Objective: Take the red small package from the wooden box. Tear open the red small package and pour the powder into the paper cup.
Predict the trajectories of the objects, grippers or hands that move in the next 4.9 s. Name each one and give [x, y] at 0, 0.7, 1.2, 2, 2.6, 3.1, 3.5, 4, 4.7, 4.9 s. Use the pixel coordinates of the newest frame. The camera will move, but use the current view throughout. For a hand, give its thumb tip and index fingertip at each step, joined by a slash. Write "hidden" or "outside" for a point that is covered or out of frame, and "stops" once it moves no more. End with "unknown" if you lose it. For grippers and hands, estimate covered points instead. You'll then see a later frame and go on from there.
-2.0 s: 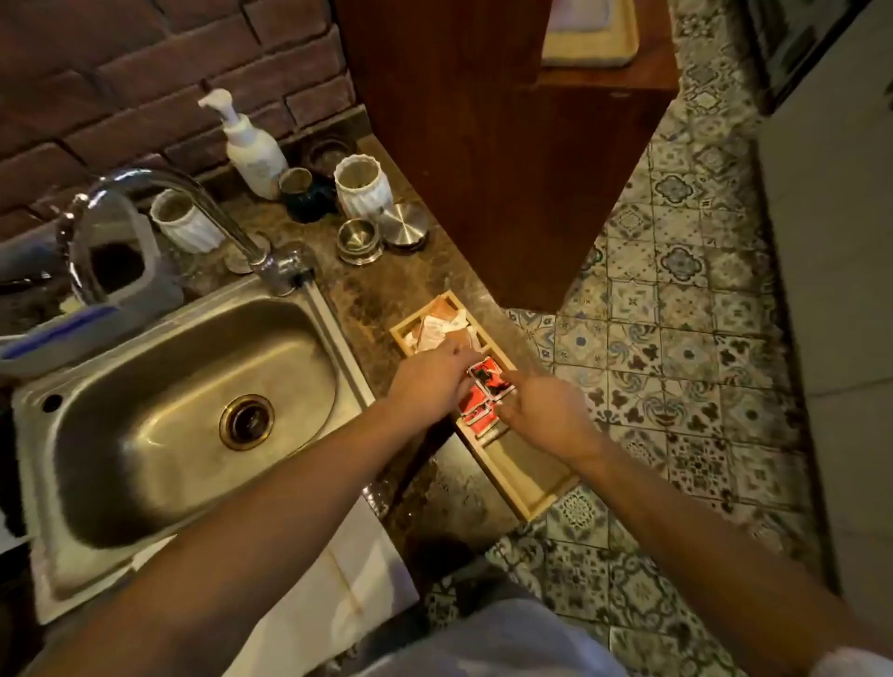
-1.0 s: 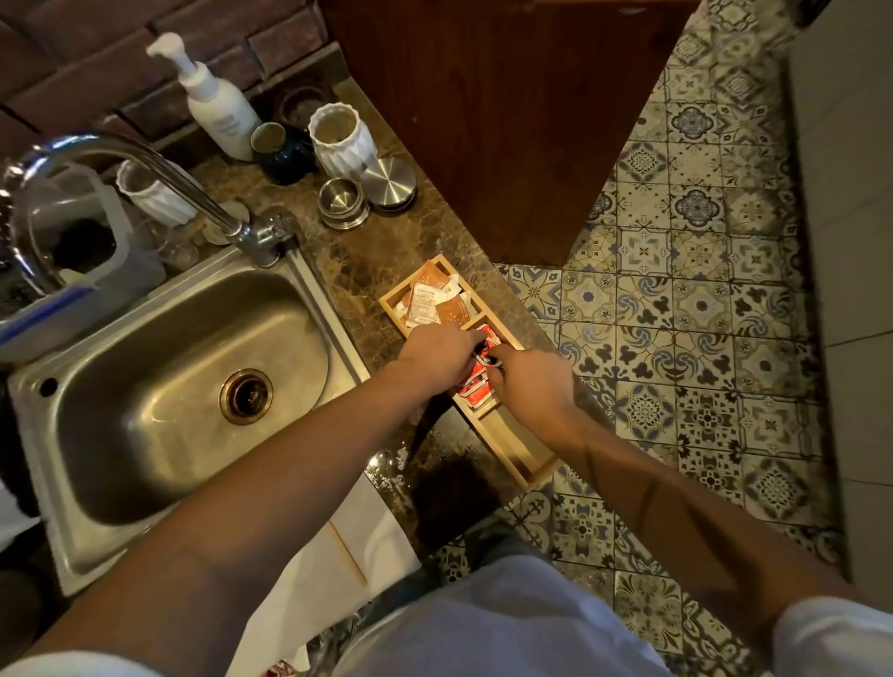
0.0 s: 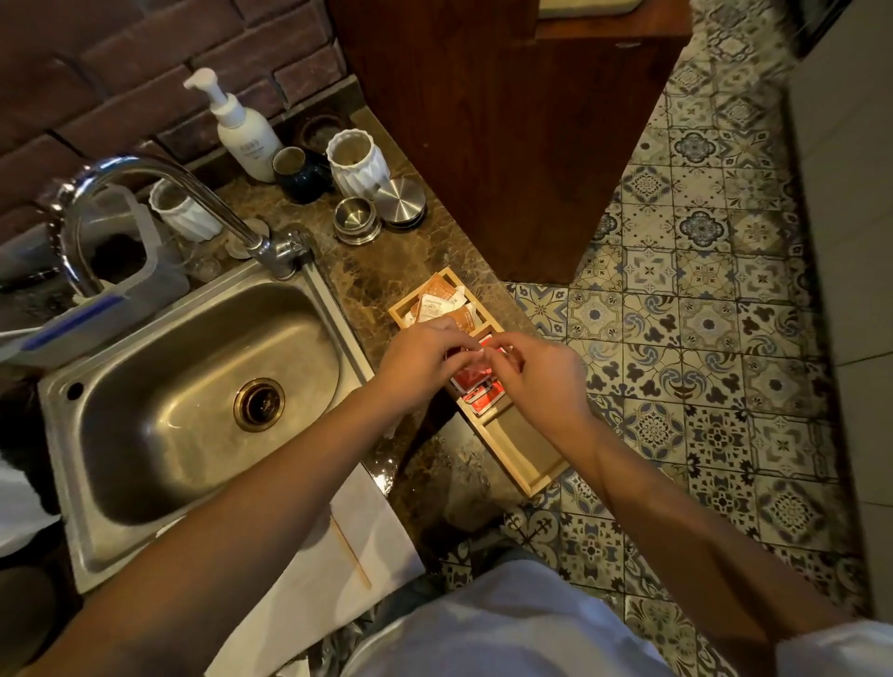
small red packet: [474, 370] [402, 377] [225, 508] outside outside outside outside outside outside outside
left hand: [479, 353]/[481, 344] [363, 365]/[382, 368] [181, 481]/[198, 476] outside outside outside outside outside outside outside
right hand: [488, 347]/[486, 342] [424, 354]/[417, 343] [229, 482]/[209, 472] outside outside outside outside outside outside outside

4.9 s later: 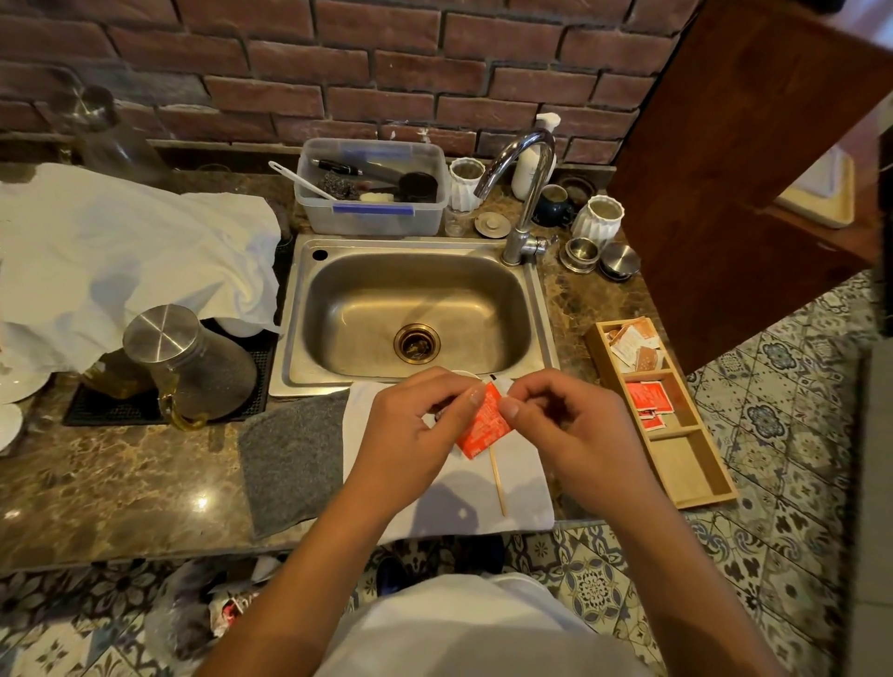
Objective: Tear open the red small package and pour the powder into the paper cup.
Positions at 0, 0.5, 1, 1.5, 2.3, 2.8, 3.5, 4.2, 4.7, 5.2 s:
small red packet: [483, 422] [478, 444] [471, 459] [472, 457] [470, 450] [485, 441] [475, 435] [469, 439] [466, 426] [472, 418]
left hand: [474, 388]/[488, 390] [487, 416]/[494, 426] [486, 429]/[493, 445] [487, 423]/[490, 444] [491, 420]/[499, 432] [498, 403]/[507, 428] [492, 417]/[498, 427] [489, 418]/[497, 431] [482, 405]/[483, 424] [478, 403]/[502, 415]
right hand: [505, 404]/[505, 405] [506, 412]/[501, 407] [500, 441]/[500, 454] [502, 425]/[493, 446] [492, 417]/[487, 428] [510, 412]/[504, 416] [506, 417]/[496, 425] [503, 425]/[495, 431] [500, 415]/[493, 409] [506, 431]/[503, 433]

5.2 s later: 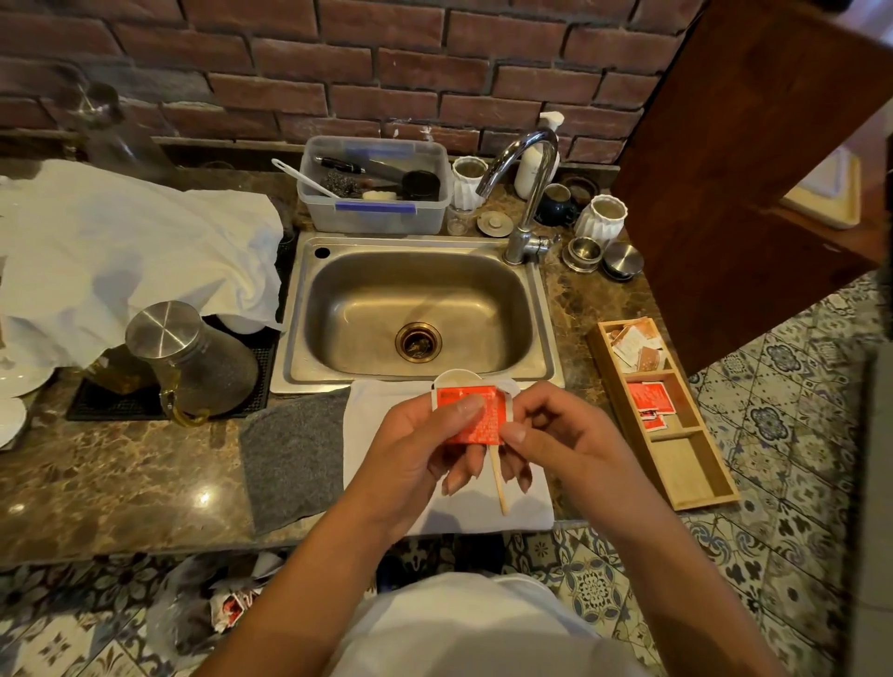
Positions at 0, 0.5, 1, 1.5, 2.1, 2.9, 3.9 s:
small red packet: [470, 416] [464, 426] [461, 421] [474, 429] [463, 430] [468, 435] [440, 404]
left hand: [476, 401]/[501, 413] [483, 414]/[489, 437] [481, 410]/[489, 434] [489, 424]/[499, 454] [479, 429]/[493, 452] [484, 430]/[491, 456] [465, 414]/[470, 429]
right hand: [504, 429]/[501, 432] [495, 433]/[490, 436] [497, 425]/[492, 423] [505, 440]/[499, 441] [499, 440]/[491, 439] [499, 459]/[492, 458] [482, 418]/[476, 416]

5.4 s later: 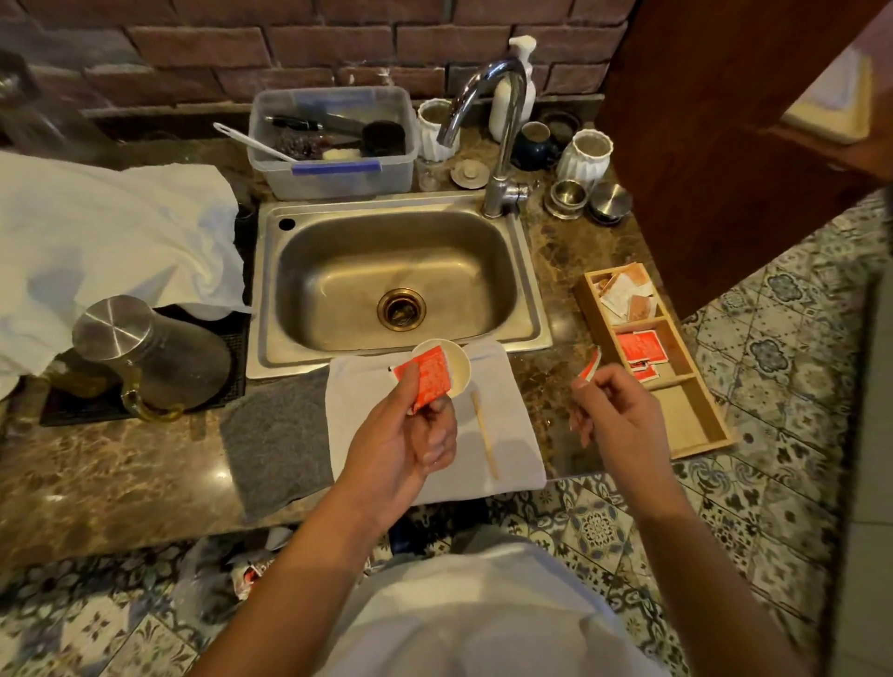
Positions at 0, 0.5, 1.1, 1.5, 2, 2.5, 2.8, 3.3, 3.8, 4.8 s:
small red packet: [424, 377] [504, 343] [510, 366] [511, 364] [488, 381] [456, 393] [450, 394] stops
thin red and white packet strip: [590, 366] [584, 390] [587, 408] stops
left hand: [415, 368]/[442, 412] [514, 353]/[532, 351] [526, 373]/[523, 366] [506, 359]/[521, 367] [480, 381]/[497, 394] [443, 395]/[452, 420] [434, 400]/[437, 421] stops
right hand: [579, 382]/[578, 402] [580, 398]/[579, 409] [586, 416]/[587, 429] [588, 410]/[595, 426] [513, 400]/[507, 409] [467, 404]/[477, 414] [459, 397]/[471, 411] stops

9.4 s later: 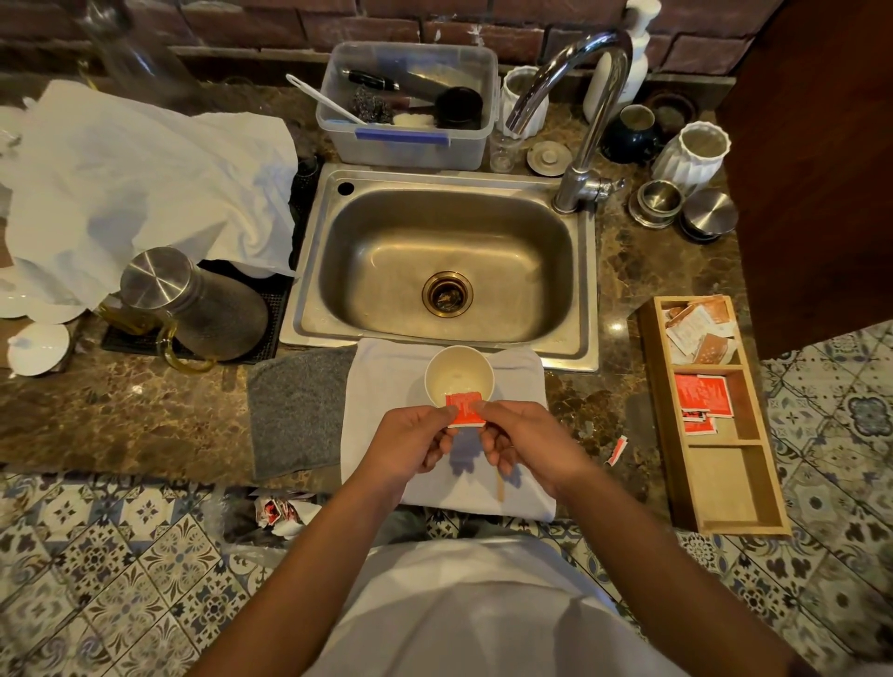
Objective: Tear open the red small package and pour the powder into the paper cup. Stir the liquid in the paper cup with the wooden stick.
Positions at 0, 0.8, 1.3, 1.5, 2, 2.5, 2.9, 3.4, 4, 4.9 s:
small red packet: [465, 409] [465, 417] [475, 422] [484, 421] [562, 441] [621, 466] [614, 465] [612, 464] [623, 459] [614, 465]
left hand: [455, 406]/[455, 436] [456, 418]/[458, 441] [466, 423]/[470, 445] [477, 420]/[474, 450] [566, 442]/[555, 475] [611, 471]/[606, 492] [602, 468]/[597, 486] [601, 471]/[592, 485] [574, 452]/[561, 485] [429, 390]/[431, 409]
right hand: [475, 406]/[476, 434] [475, 409]/[473, 437] [487, 412]/[477, 426] [499, 405]/[490, 428] [587, 465]/[583, 482] [632, 488]/[626, 503] [626, 489]/[616, 504] [628, 488]/[615, 504] [612, 467]/[609, 492] [496, 459]/[511, 457]

